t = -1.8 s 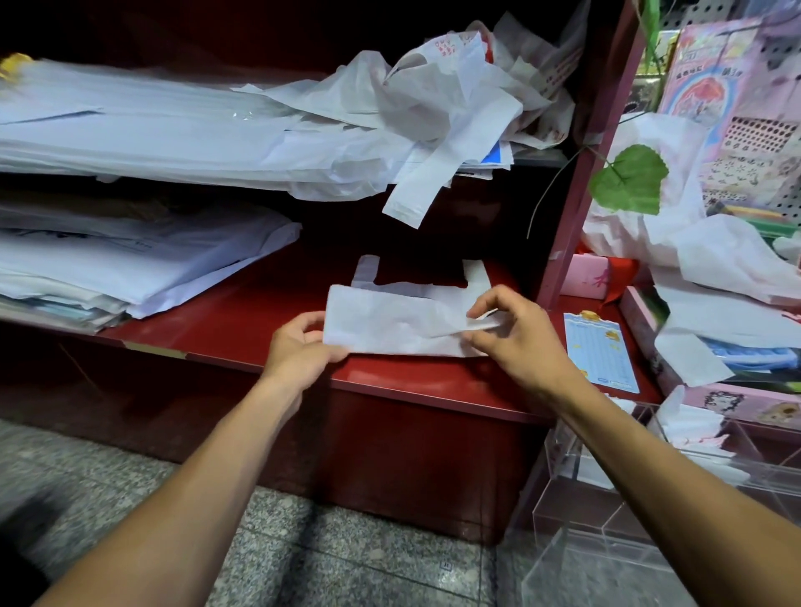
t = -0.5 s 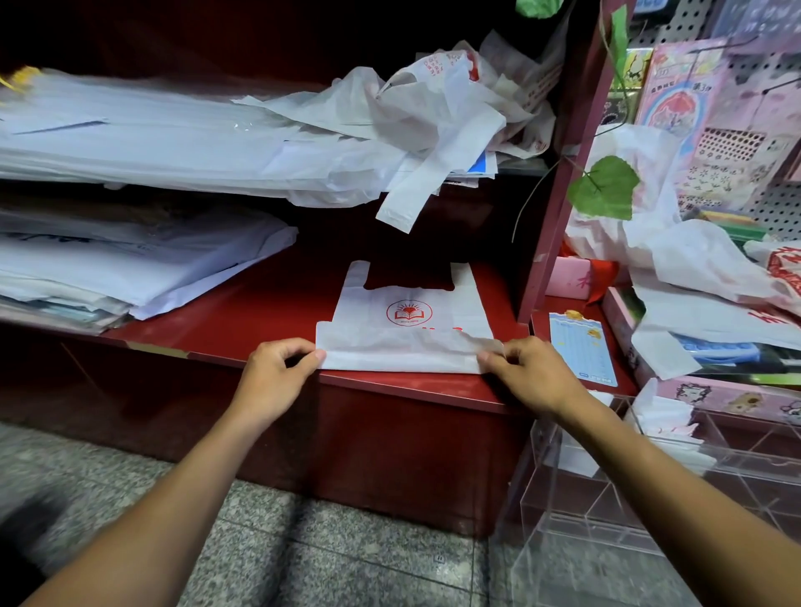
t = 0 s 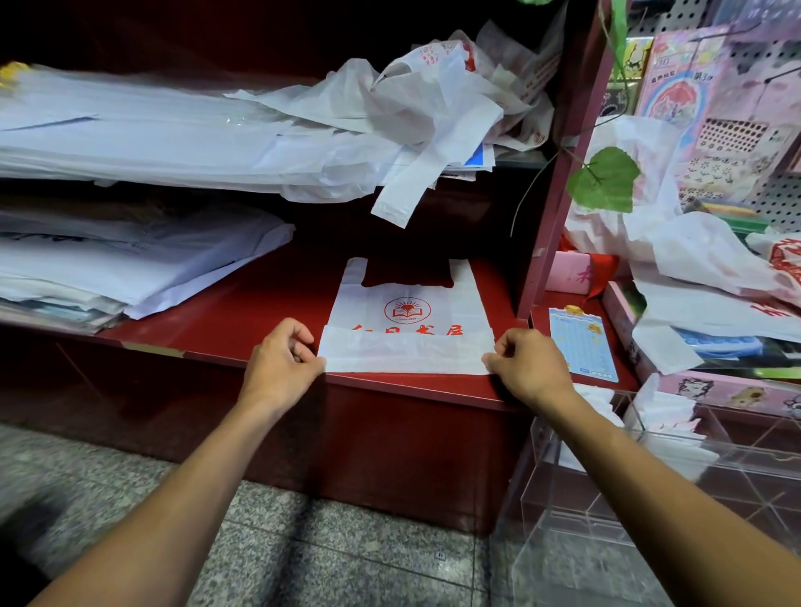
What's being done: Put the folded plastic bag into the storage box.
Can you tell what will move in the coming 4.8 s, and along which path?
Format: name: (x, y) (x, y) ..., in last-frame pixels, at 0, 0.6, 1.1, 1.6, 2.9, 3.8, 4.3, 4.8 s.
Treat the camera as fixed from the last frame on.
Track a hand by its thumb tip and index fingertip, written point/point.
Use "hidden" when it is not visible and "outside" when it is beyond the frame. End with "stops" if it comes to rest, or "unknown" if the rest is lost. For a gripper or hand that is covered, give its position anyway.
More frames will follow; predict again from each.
white plastic bag with red print: (407, 329) (401, 336) (404, 342) (406, 346) (409, 345) (407, 357) (402, 372) (398, 374)
left hand: (322, 362)/(315, 346) (309, 390)/(338, 348) (323, 358)/(324, 358) (343, 368)/(340, 353) (327, 360)/(309, 351) (332, 383)/(342, 349) (328, 393)/(338, 352) (312, 391)/(330, 352)
right hand: (487, 354)/(500, 359) (448, 383)/(464, 355) (486, 359)/(491, 371) (484, 359)/(483, 349) (495, 356)/(505, 373) (498, 355)/(488, 359) (464, 407)/(479, 365) (464, 406)/(473, 361)

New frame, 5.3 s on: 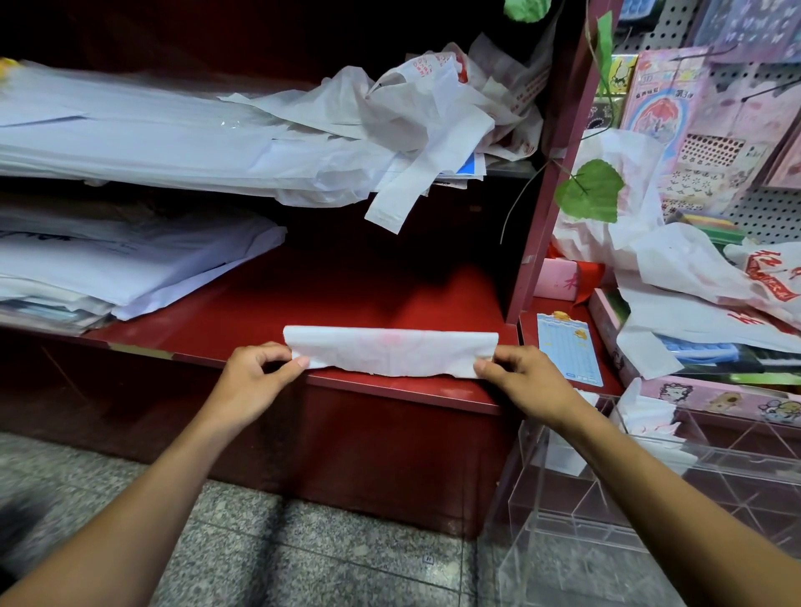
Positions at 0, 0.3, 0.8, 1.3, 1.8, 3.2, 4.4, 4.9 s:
white plastic bag with red print: (390, 350) (396, 347) (390, 362) (395, 353) (398, 362) (409, 353) (405, 349) (416, 359)
left hand: (307, 362)/(309, 365) (311, 351)/(303, 344) (309, 386)/(315, 371) (323, 327)/(318, 330) (326, 364)/(330, 333) (385, 401)/(397, 386) (401, 402)/(402, 362) (397, 375)/(397, 361)
right hand: (475, 363)/(488, 384) (479, 356)/(487, 350) (455, 412)/(471, 381) (465, 318)/(478, 336) (464, 336)/(488, 315) (428, 408)/(421, 401) (425, 368)/(431, 334) (432, 373)/(436, 380)

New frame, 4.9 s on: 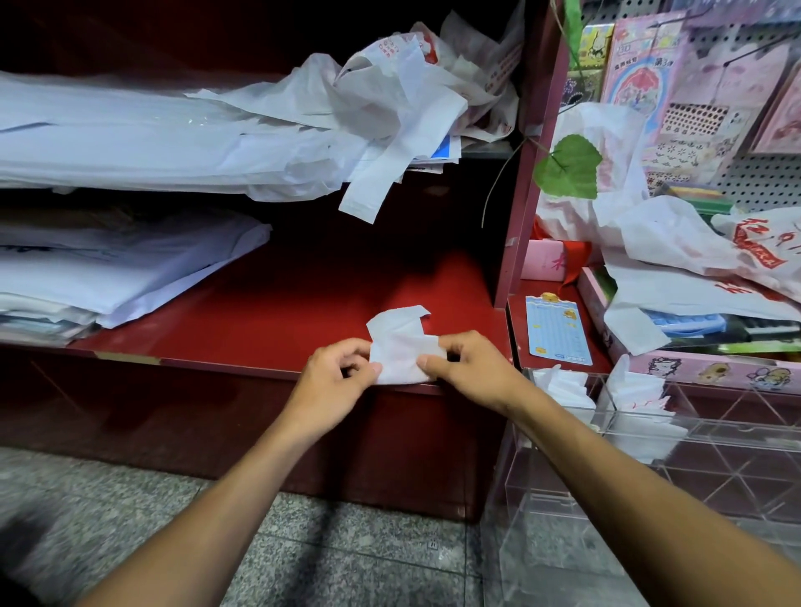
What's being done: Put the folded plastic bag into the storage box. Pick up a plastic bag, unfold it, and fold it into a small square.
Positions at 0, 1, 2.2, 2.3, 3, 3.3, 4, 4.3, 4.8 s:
white plastic bag with red print: (402, 349) (402, 358) (406, 367) (398, 370) (617, 320) (764, 371) (714, 419) (717, 423) (716, 430)
left hand: (383, 366)/(382, 353) (392, 388)/(388, 351) (400, 396)/(403, 359) (392, 384)/(399, 362) (561, 360)/(566, 337) (644, 384)/(660, 368) (638, 388)/(651, 373) (638, 384)/(653, 373) (604, 359)/(620, 348)
right hand: (419, 362)/(423, 369) (424, 371)/(423, 372) (404, 363)/(412, 342) (396, 386)/(401, 362) (656, 332)/(648, 317) outside/(780, 341) (726, 392)/(718, 386) (748, 402)/(743, 397) (706, 347)/(704, 331)

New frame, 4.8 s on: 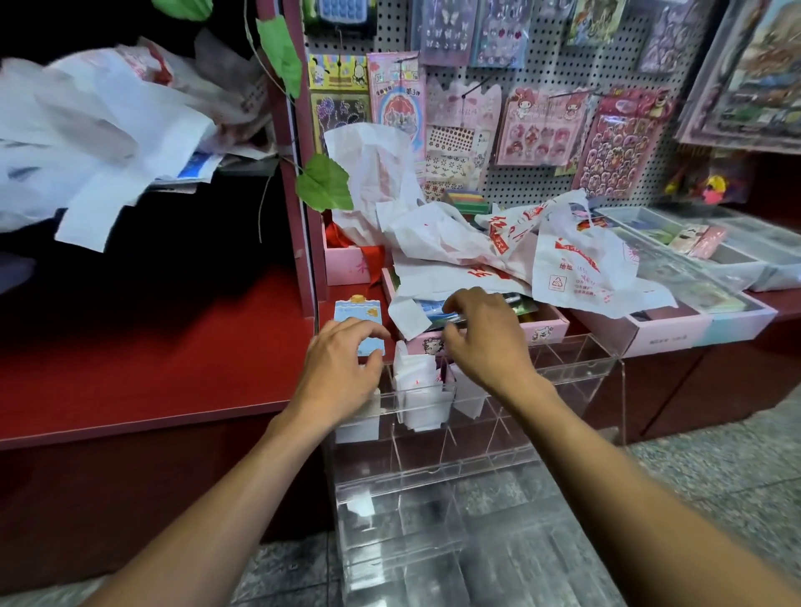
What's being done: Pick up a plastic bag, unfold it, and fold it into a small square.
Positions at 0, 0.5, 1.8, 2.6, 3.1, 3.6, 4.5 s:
white plastic bag with red print: (452, 278) (455, 278) (202, 351) (181, 363) (167, 361) (139, 364) (144, 373)
left hand: (373, 349)/(385, 336) (253, 372)/(269, 354) (95, 337)/(97, 340) (62, 412)/(69, 359) (69, 425)/(82, 408) (2, 417)/(5, 435) (7, 405)/(7, 418)
right hand: (446, 323)/(447, 311) (387, 316)/(405, 290) (208, 401)/(213, 399) (223, 413)/(218, 377) (221, 405)/(198, 392) (241, 367)/(250, 383) (233, 359)/(249, 377)

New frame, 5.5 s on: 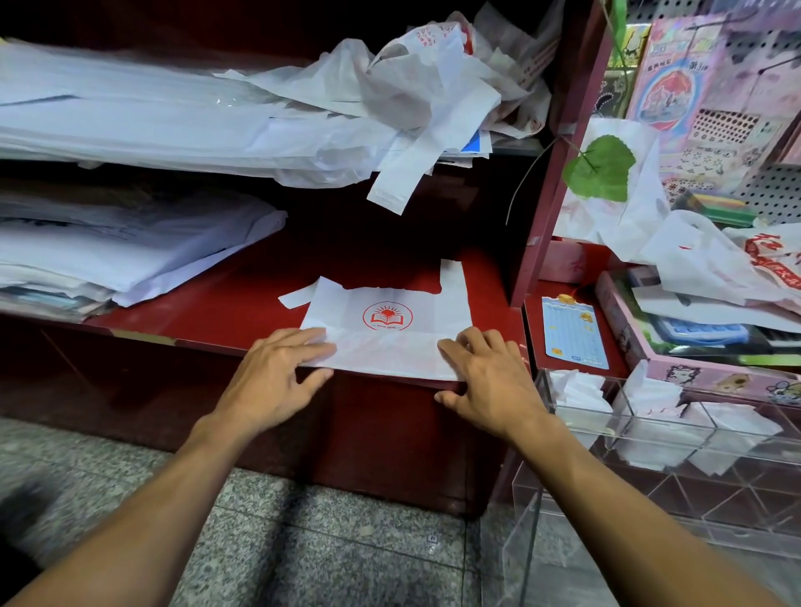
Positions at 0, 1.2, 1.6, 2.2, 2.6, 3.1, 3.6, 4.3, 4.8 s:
white plastic bag with red print: (386, 329) (391, 336) (390, 328) (387, 326) (391, 336) (392, 339) (384, 348) (409, 334) (411, 328)
left hand: (325, 372)/(332, 343) (303, 343)/(306, 329) (307, 343)/(306, 329) (314, 347)/(315, 328) (314, 356)/(316, 348) (299, 341)/(305, 341) (309, 373)/(323, 337) (330, 309)/(317, 266) (330, 318)/(346, 313)
right hand: (433, 389)/(441, 342) (478, 334)/(487, 319) (473, 340)/(478, 315) (472, 358)/(475, 314) (466, 351)/(459, 347) (474, 334)/(485, 350) (450, 397)/(447, 337) (494, 311)/(506, 308) (505, 326)/(501, 310)

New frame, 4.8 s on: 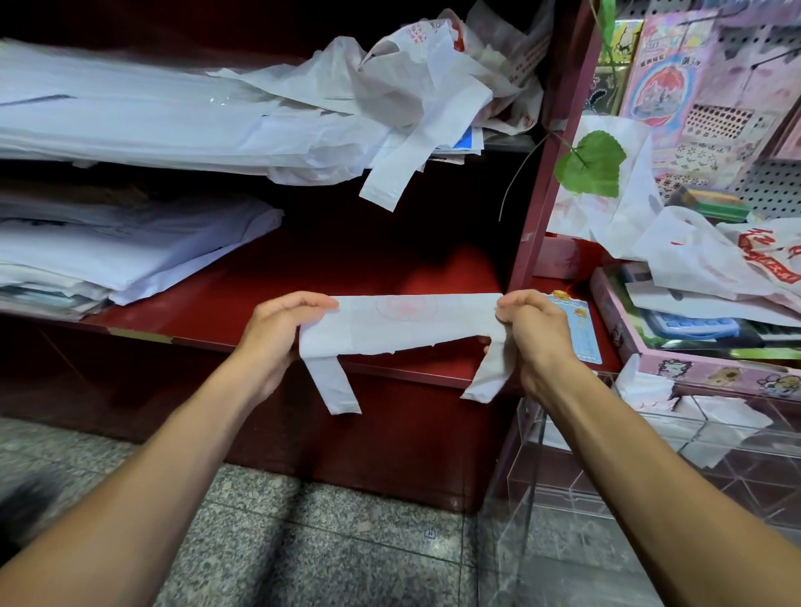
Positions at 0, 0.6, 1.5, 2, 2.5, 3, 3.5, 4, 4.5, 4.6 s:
white plastic bag with red print: (404, 324) (410, 313) (370, 334) (419, 336) (427, 333) (419, 330) (416, 333) (418, 339) stops
left hand: (324, 315)/(340, 310) (329, 333)/(336, 306) (297, 314)/(305, 344) (370, 368)/(390, 390) (367, 396)/(406, 351) (394, 348)/(385, 366) (384, 359)/(395, 341) (385, 367)/(396, 345) (389, 352)/(389, 316) (390, 357)/(391, 319)
right hand: (498, 321)/(493, 306) (498, 339)/(478, 307) (449, 301)/(449, 294) (430, 419)/(416, 345) (445, 383)/(425, 361) (445, 353)/(442, 359) (456, 356)/(448, 334) (439, 379)/(432, 355) (443, 334)/(459, 356) (440, 339)/(449, 346)

